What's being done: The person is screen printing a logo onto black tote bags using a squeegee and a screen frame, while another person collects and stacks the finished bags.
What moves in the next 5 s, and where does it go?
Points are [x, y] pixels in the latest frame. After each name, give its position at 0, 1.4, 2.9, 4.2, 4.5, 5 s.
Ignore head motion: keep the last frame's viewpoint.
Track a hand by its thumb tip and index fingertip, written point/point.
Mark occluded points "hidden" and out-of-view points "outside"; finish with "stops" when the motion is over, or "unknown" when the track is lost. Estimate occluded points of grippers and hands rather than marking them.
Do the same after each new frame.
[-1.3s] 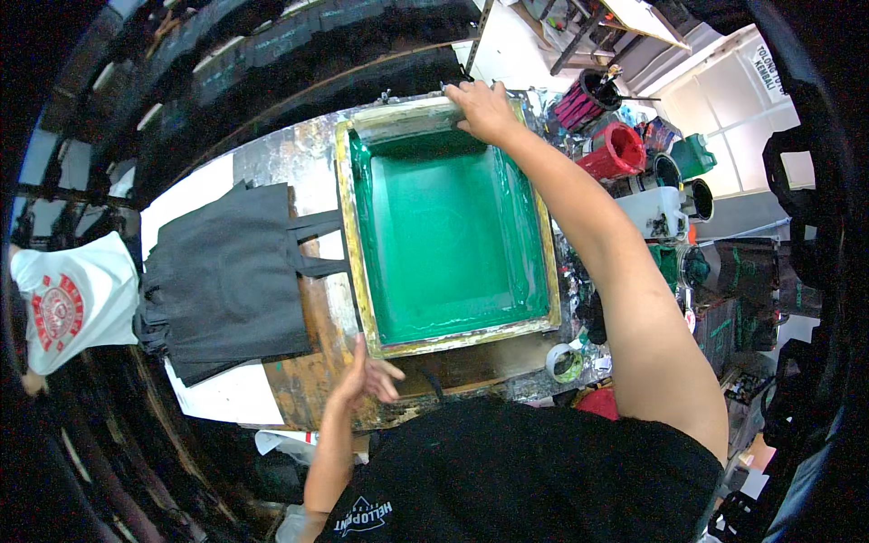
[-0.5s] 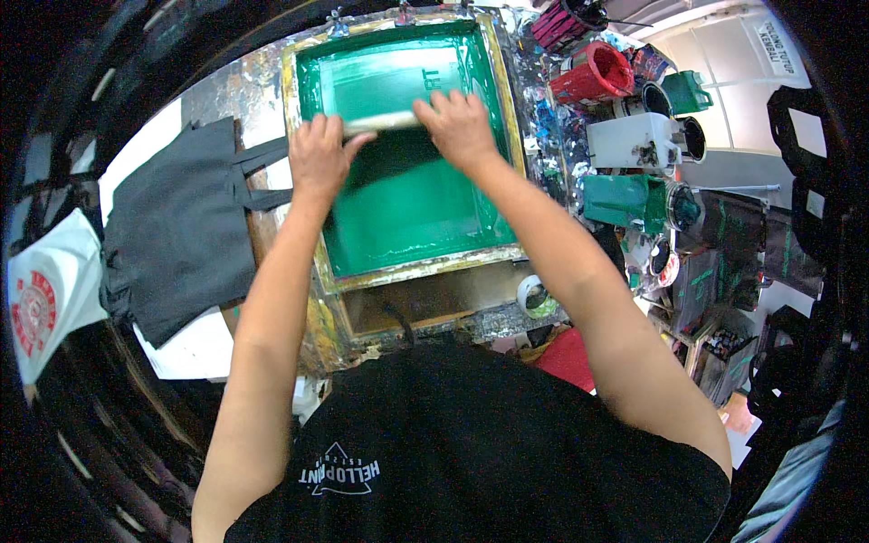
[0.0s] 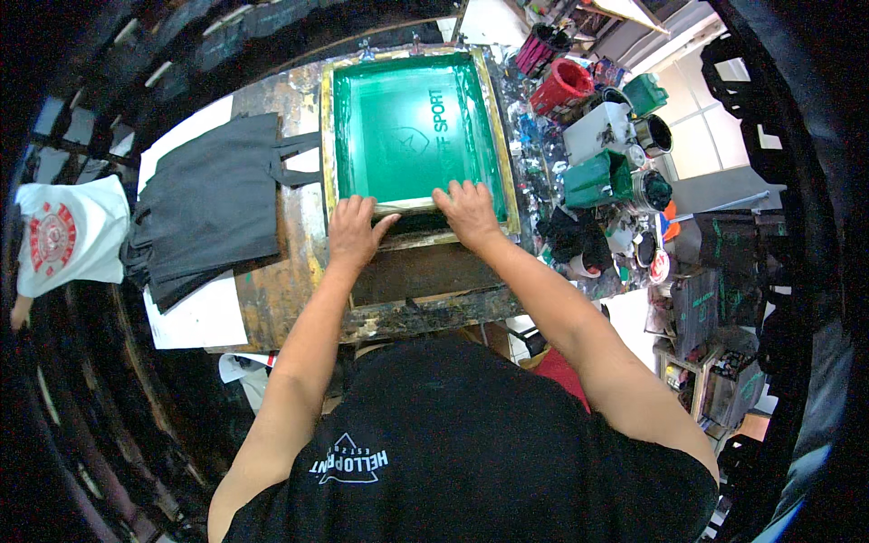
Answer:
wooden screen printing frame with green ink: [414, 143] [413, 51] [412, 53] [410, 49] [416, 101] [418, 143]
wooden squeegee: [407, 206] outside [390, 7] outside [402, 117] [410, 206]
black tote bag: [301, 159] [419, 148] [75, 165] hidden hidden hidden
black tote bag: [210, 204] [210, 204] [212, 200] [420, 152] [300, 156] [300, 156]
left hand: [397, 226]/[371, 202] [353, 220]/[323, 217] [237, 234]/[233, 230] [480, 239]/[458, 184] [221, 207]/[298, 159] [306, 241]/[341, 237]
right hand: [450, 205]/[439, 196] outside [429, 6]/outside outside [440, 130]/[453, 89] [456, 219]/[445, 186]

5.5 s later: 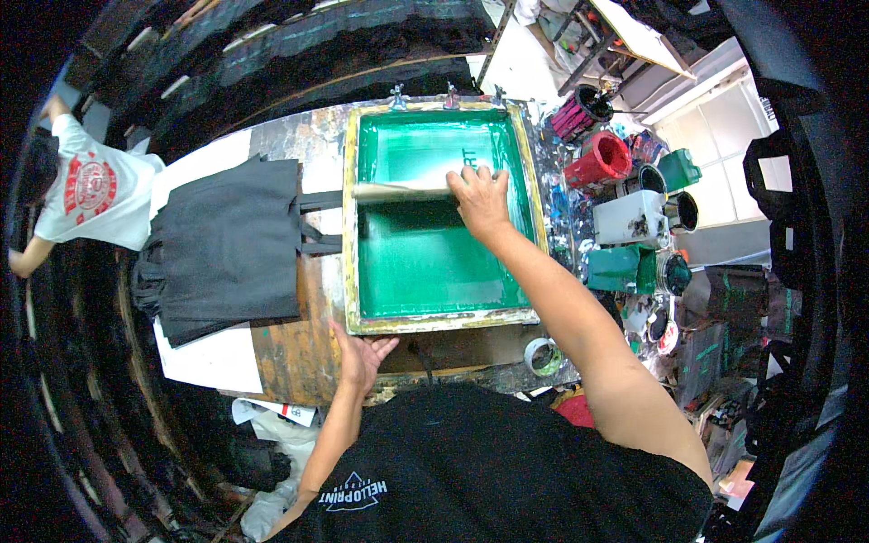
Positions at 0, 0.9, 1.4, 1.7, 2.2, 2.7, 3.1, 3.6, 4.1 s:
wooden squeegee: [421, 193] [448, 118] [420, 118] [411, 120] [415, 138] [414, 136] [427, 218] [431, 284] [441, 308]
left hand: [327, 319]/[364, 309] [330, 318]/[369, 316] [330, 324]/[372, 320] [330, 321]/[369, 317] [339, 311]/[380, 356] [400, 146]/[371, 141] [412, 230]/[383, 223] [422, 304]/[394, 276] [372, 334]/[342, 307]
right hand: [463, 195]/[450, 176] [484, 138]/[480, 109] [454, 120]/[443, 107] [447, 121]/[433, 102] [456, 141]/[441, 115] [449, 135]/[436, 118] [464, 217]/[452, 204] [472, 286]/[463, 273] [475, 320]/[464, 297]

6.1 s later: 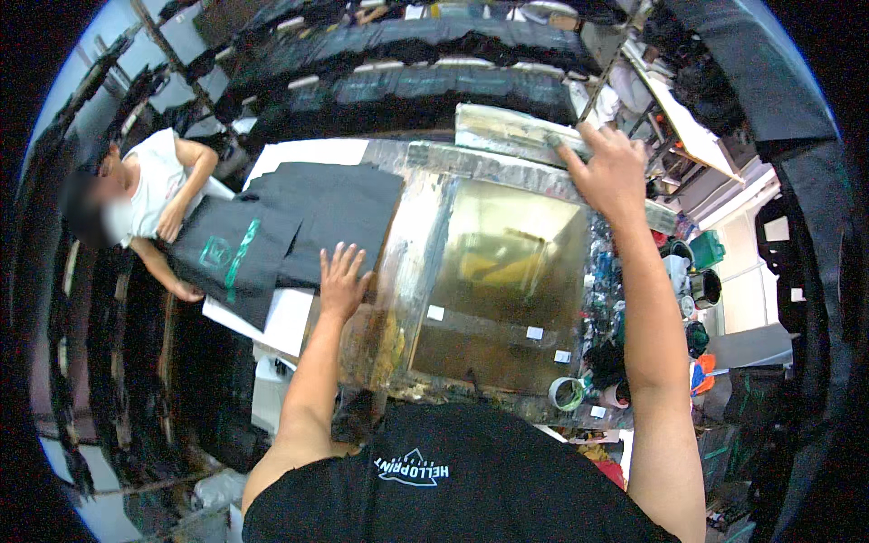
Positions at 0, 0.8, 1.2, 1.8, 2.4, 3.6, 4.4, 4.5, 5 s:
wooden screen printing frame with green ink: [530, 176] [526, 179] [538, 178] [539, 177] [508, 245] [507, 264] [510, 252] stops
wooden squeegee: [530, 136] [527, 138] [527, 133] [528, 137] [499, 274] [510, 184] [512, 176] [510, 190] [492, 296]
black tote bag: [333, 220] [352, 222] [451, 250] [506, 260] [405, 226] stops
left hand: [369, 274]/[359, 251] [407, 252]/[395, 258] [489, 349]/[485, 301] [542, 368]/[536, 318] [392, 289]/[424, 294] [401, 308]/[428, 331] [505, 182]/[488, 168] [501, 192]/[485, 179] [479, 303]/[467, 286]
right hand: [560, 148]/[582, 132] [551, 148]/[578, 140] [554, 140]/[578, 128] [552, 128]/[585, 137] [537, 294]/[537, 262] [539, 194]/[533, 169] [534, 193]/[533, 173] [533, 202]/[531, 184] [521, 305]/[517, 295]

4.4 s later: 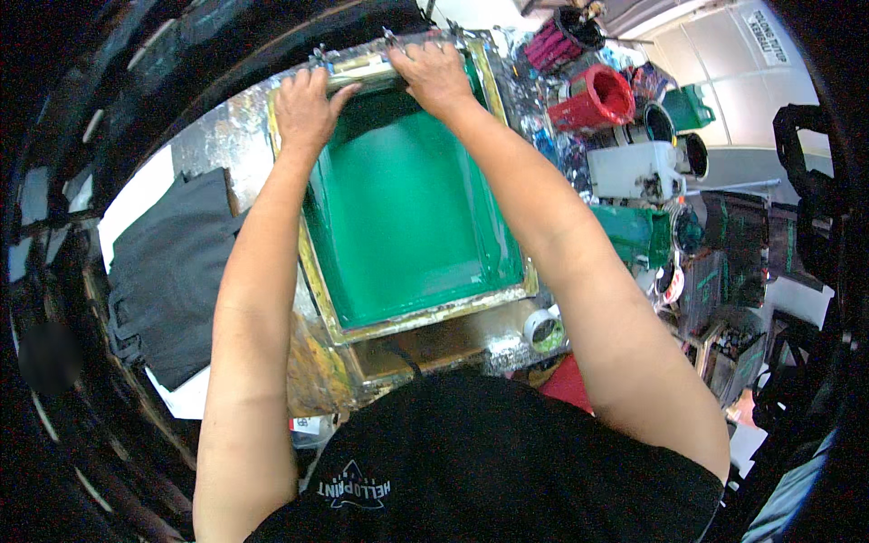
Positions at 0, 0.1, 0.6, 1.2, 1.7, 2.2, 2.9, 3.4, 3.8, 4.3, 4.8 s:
wooden screen printing frame with green ink: [405, 194] [405, 194] [405, 194] [405, 194] [401, 209] [376, 125] [368, 105] [362, 103] [361, 113] [366, 124] [375, 97]
wooden squeegee: [364, 73] [369, 96] [408, 262] [413, 287] [413, 311] [276, 165] [271, 89] [289, 79] [299, 65] [307, 91] [232, 90]
black tote bag: [260, 225] [260, 225] [260, 225] [260, 225] [260, 225] [260, 225] [267, 286] [220, 429] [220, 429] [220, 429] hidden
black tote bag: [170, 276] [170, 276] [170, 276] [170, 276] [170, 276] [170, 276] [170, 276] [170, 276] [170, 276] [195, 268] [353, 193]
left hand: [357, 89]/[323, 81] [356, 108]/[325, 101] [396, 277]/[369, 268] [367, 324]/[315, 296] [344, 341]/[292, 318] [320, 255]/[275, 254] [188, 376]/[191, 369] [236, 326]/[212, 312] [257, 307]/[228, 295] [249, 271]/[254, 270] [454, 299]/[431, 231]
right hand: [409, 79]/[395, 54] [412, 94]/[398, 73] [450, 254]/[440, 244] [453, 287]/[438, 272] [469, 309]/[455, 281] [347, 116]/[487, 39] [353, 40]/[487, 4] [413, 71]/outside [448, 44]/outside [425, 83]/[483, 5] outside

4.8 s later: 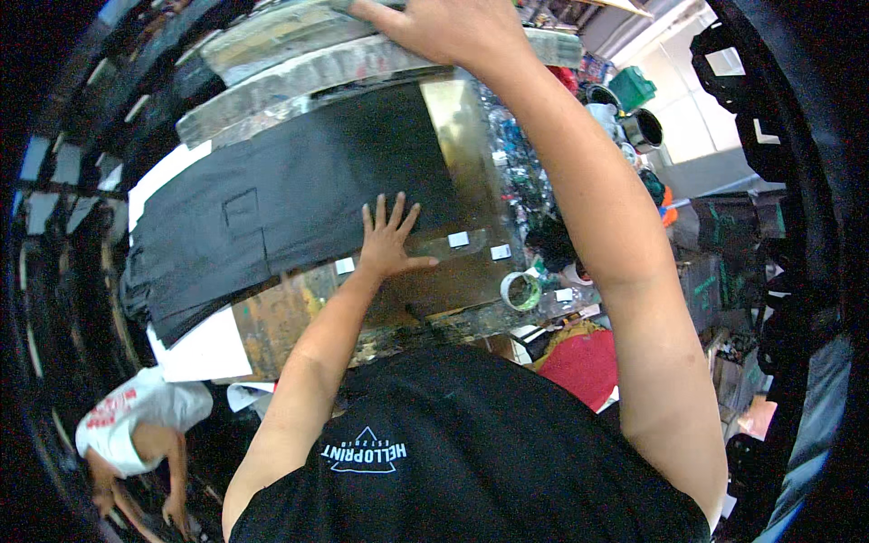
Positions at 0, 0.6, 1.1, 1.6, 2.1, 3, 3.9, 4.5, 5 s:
wooden screen printing frame with green ink: [367, 68] [367, 59] [386, 156] [394, 162] [401, 169] [394, 164] [394, 164] [393, 171] [384, 122]
wooden squeegee: [306, 30] [318, 31] [389, 193] [392, 215] [379, 94] [370, 84] [394, 237] [401, 253] [337, 89]
black tote bag: [356, 174] [395, 172] [279, 191] stops
left hand: [436, 264]/[417, 204] [475, 252]/[440, 196] [280, 278]/[329, 257] [301, 274]/[340, 265] [304, 281]/[348, 273] [368, 92]/[336, 88] [389, 251]/[358, 241] [350, 289]/[319, 261] [278, 185]/[224, 176]
right hand: outside/[415, 1] outside [441, 197]/[426, 164] [436, 221]/[427, 193] [417, 99]/[405, 71] [408, 89]/[393, 68] [433, 231]/[424, 220] [438, 260]/[425, 241] [361, 88]/[408, 59]

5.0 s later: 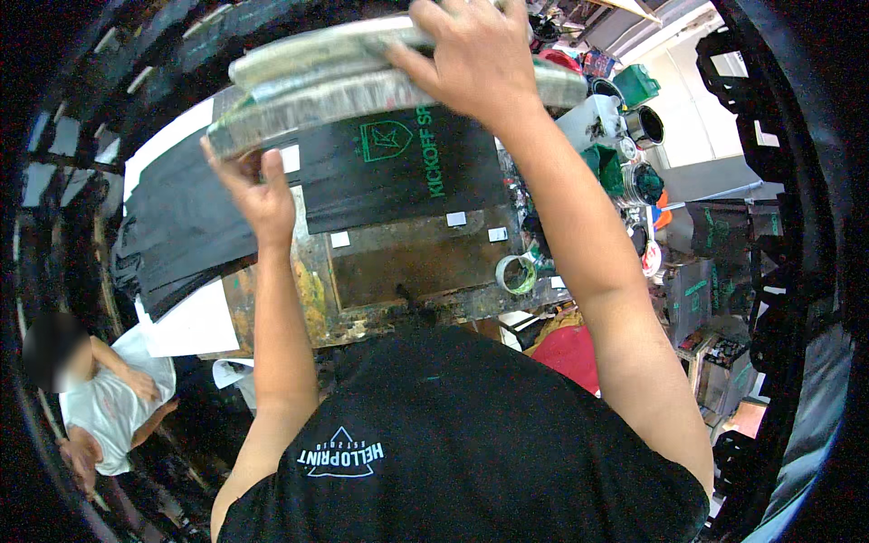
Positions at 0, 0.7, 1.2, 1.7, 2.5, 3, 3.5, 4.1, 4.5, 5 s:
wooden screen printing frame with green ink: [394, 95] [370, 54] [378, 50] [398, 41] [367, 42] [362, 37] [381, 32] [379, 32] [395, 107] [395, 140]
wooden squeegee: [356, 52] [334, 11] [345, 13] outside outside outside outside outside [379, 127] [393, 202]
black tote bag: [396, 166] [396, 166] [381, 168] [223, 263] [177, 518] [177, 518] [177, 518] hidden hidden hidden
black tote bag: [183, 224] [183, 224] [183, 224] [183, 224] [183, 224] [246, 185] [365, 144] [400, 150] [401, 213] [401, 213]
left hand: [283, 150]/[227, 138] [316, 213]/[282, 213] [243, 196]/[245, 201] [144, 353]/[148, 367] [257, 235]/[239, 221] [331, 191]/[317, 180] [447, 245]/[430, 190] [483, 245]/[456, 192] [226, 220]/[283, 180] [295, 247]/[334, 237]
right hand: [381, 52]/[428, 30] [378, 0]/outside [377, 2]/outside outside outside outside outside outside [419, 132]/[427, 91] [438, 206]/[423, 175]

